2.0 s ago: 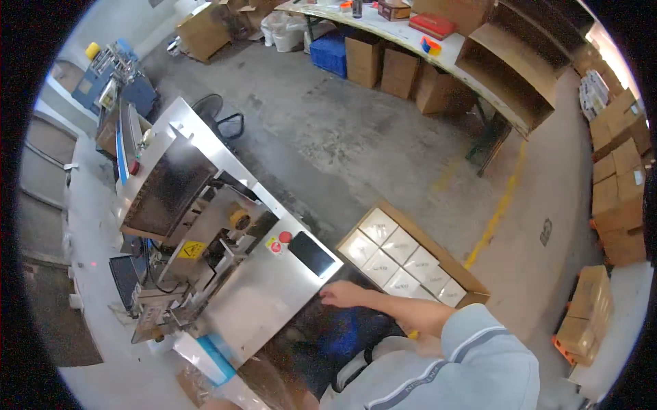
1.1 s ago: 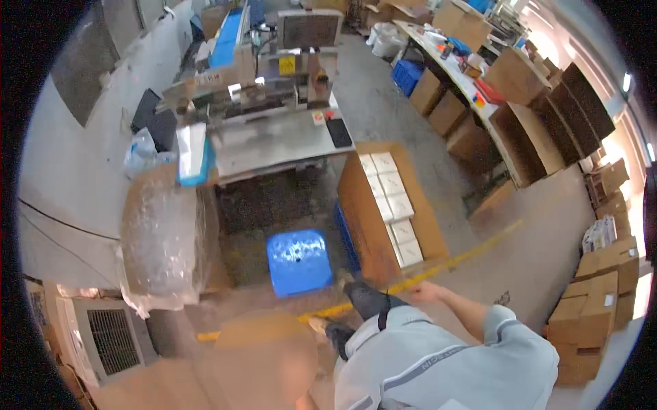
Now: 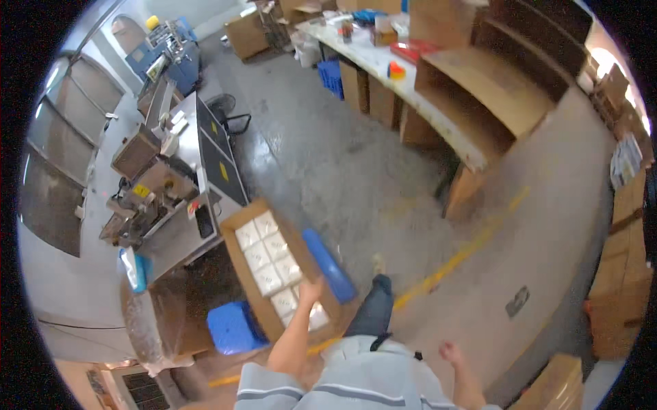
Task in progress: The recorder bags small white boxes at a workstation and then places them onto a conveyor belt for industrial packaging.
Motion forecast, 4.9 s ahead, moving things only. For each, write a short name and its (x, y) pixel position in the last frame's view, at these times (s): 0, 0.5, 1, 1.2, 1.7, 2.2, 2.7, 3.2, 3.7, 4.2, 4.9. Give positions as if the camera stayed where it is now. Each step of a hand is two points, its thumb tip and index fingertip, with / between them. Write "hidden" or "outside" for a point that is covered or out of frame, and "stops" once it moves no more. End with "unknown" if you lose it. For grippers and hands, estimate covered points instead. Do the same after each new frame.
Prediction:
left hand: (323, 278)/(308, 272) (372, 131)/(371, 134) (317, 88)/(316, 91) (297, 86)/(295, 93) (263, 38)/(263, 41) (241, 37)/(241, 41) (211, 42)/(213, 42) (192, 45)/(192, 47) (157, 63)/(154, 67) (146, 73)/(145, 79) (152, 70)/(152, 72)
right hand: (443, 347)/(443, 348) (444, 232)/(442, 233) (378, 136)/(379, 135) (344, 98)/(347, 101) (321, 79)/(324, 81) (287, 52)/(289, 53) (250, 48)/(251, 49) (231, 53)/(233, 53) (199, 53)/(201, 54) (166, 55)/(167, 57) (155, 59)/(149, 61)

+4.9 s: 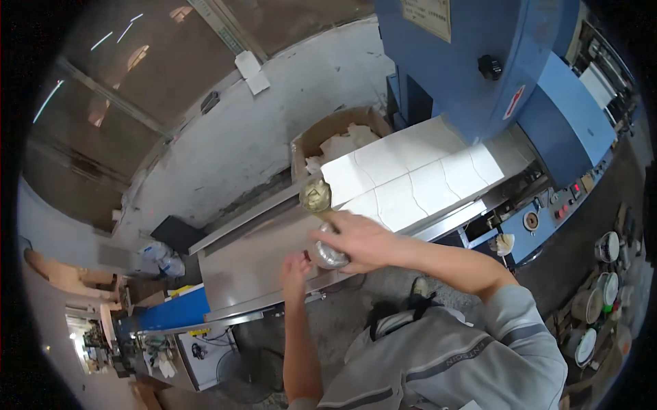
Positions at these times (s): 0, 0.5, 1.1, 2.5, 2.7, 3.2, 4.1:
silvery tape-wrapped cylindrical weight: (331, 247) (444, 248) (366, 269) (431, 254) (418, 258) (422, 263) (417, 248)
stack of white napkins: (359, 208) (360, 212) (316, 249) (214, 284) stops
stack of white napkins: (395, 202) (395, 202) (395, 202) (388, 200) (386, 202) (383, 203) (275, 269)
left hand: (305, 252)/(305, 249) (376, 223)/(340, 212) (299, 267)/(292, 245) (402, 213)/(367, 197) (394, 218)/(366, 197) (402, 216)/(365, 200) (262, 279)/(262, 261)
right hand: (349, 265)/(323, 231) (464, 249)/(456, 220) (379, 261)/(375, 237) (452, 249)/(433, 224) (438, 252)/(417, 227) (443, 261)/(427, 232) (431, 237)/(419, 221)

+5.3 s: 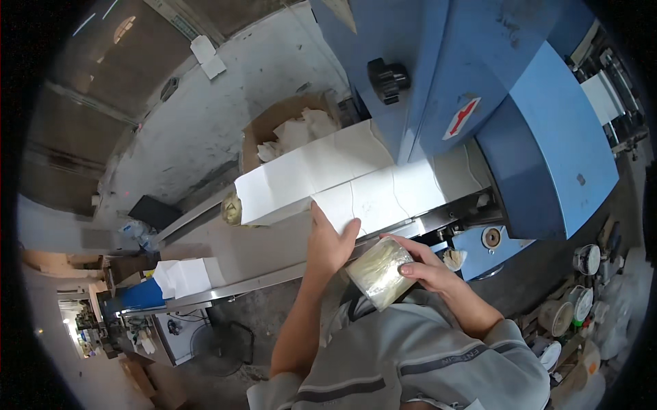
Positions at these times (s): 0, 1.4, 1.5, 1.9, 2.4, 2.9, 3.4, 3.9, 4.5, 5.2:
silvery tape-wrapped cylindrical weight: (381, 273) (366, 256) (357, 260) (395, 265) (396, 266) (377, 266) (354, 227) (368, 214) stops
stack of white napkins: (167, 277) (167, 277) (167, 277) (167, 277) (167, 277) (167, 277) (167, 277) (167, 277) (167, 277) (142, 295)
stack of white napkins: (335, 208) (212, 271) stops
stack of white napkins: (375, 199) (375, 199) (375, 199) (371, 192) (363, 200) (260, 248) (236, 258) (212, 269) (229, 265) (203, 271)
left hand: (357, 222)/(318, 205) (250, 273)/(247, 267) (267, 270)/(264, 263) (391, 203)/(350, 188) (368, 214)/(346, 192) (244, 256)/(234, 238) (294, 263)/(281, 257) (255, 282)/(256, 273) (152, 294)/(159, 295) (154, 295)/(159, 288)
right hand: (404, 271)/(384, 239) (371, 256)/(363, 229) (365, 258)/(357, 231) (423, 265)/(401, 231) (424, 264)/(403, 232) (391, 268)/(376, 234) (351, 244)/(355, 197) (359, 220)/(365, 187) (240, 252)/(254, 238) (165, 278)/(165, 257)

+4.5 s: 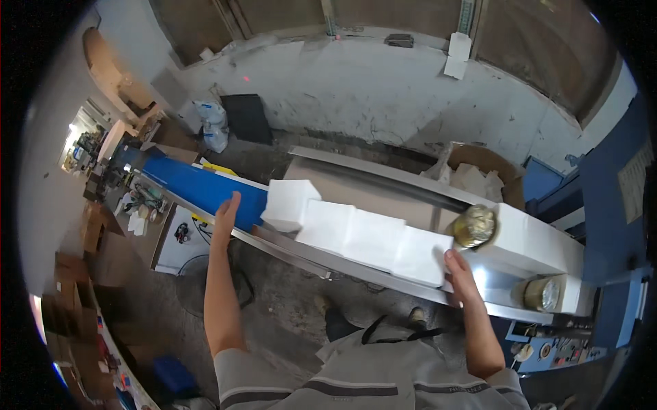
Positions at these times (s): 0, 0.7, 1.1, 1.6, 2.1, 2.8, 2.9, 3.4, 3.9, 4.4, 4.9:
stack of white napkins: (289, 204) (227, 184) (172, 212) (139, 222) (151, 168) (133, 164) (133, 164) (133, 164) hidden hidden hidden
stack of white napkins: (326, 225) (326, 225) (326, 225) (326, 225) (326, 225) (326, 225) (326, 225) (326, 225) (291, 213) (216, 202) (161, 224)
stack of white napkins: (422, 255) (380, 237) (380, 237) (380, 237) (380, 237) (380, 237) (380, 237) (380, 237) (376, 236) (348, 223) (348, 223)
left hand: (242, 195)/(239, 200) (232, 194)/(239, 191) (190, 229)/(201, 214) (156, 231)/(165, 226) (197, 312)/(199, 313) (181, 272)/(184, 274) (176, 262)/(179, 264) (210, 214)/(220, 211) (270, 210)/(284, 211) (208, 211)/(219, 201) (157, 228)/(164, 222)
right hand: (449, 254)/(449, 247) (363, 215)/(379, 190) (222, 198)/(229, 198) (170, 219)/(184, 203) (162, 170)/(170, 168) (175, 176)/(177, 178) (177, 181)/(180, 183) (245, 180)/(254, 174) (385, 236)/(400, 245) (232, 186)/(249, 173) (160, 216)/(173, 202)

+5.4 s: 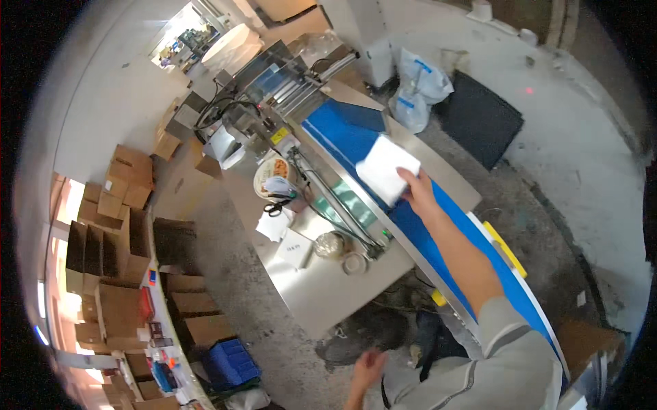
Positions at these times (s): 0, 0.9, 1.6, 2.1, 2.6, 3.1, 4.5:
stack of white napkins: (388, 169) (332, 124) stops
stack of white napkins: (574, 407) (574, 407) (574, 407) (570, 399) (563, 381) (490, 395) (361, 150)
left hand: (384, 356)/(380, 353) (380, 372)/(379, 375) (499, 394)/(503, 381) (563, 394)/(557, 388) (553, 388)/(557, 369) (481, 402)/(481, 377) (393, 360)/(388, 355)
right hand: (403, 172)/(407, 165) (368, 149)/(367, 151) (558, 374)/(557, 363) unknown

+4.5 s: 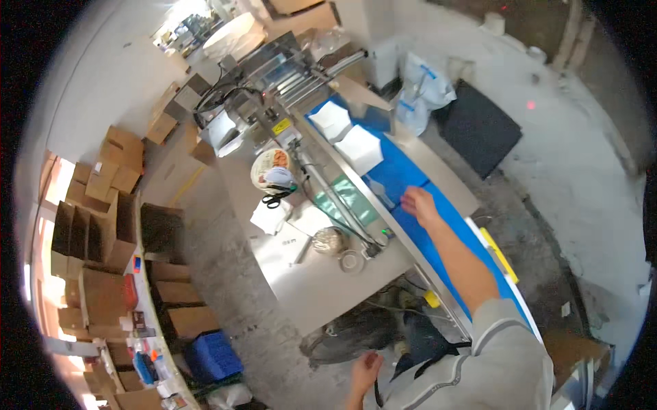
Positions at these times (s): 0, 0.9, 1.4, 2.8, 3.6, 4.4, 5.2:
stack of white napkins: hidden outside (554, 397) (395, 175) (396, 182) (396, 182) hidden
left hand: (383, 358)/(378, 353) (545, 397)/(542, 383) (546, 394)/(545, 379) (398, 354)/(391, 349) (433, 375)/(426, 374) outside outside
right hand: (412, 190)/(409, 190) outside (560, 398)/(564, 385) (398, 178)/(411, 177) (506, 322)/(502, 315) unknown

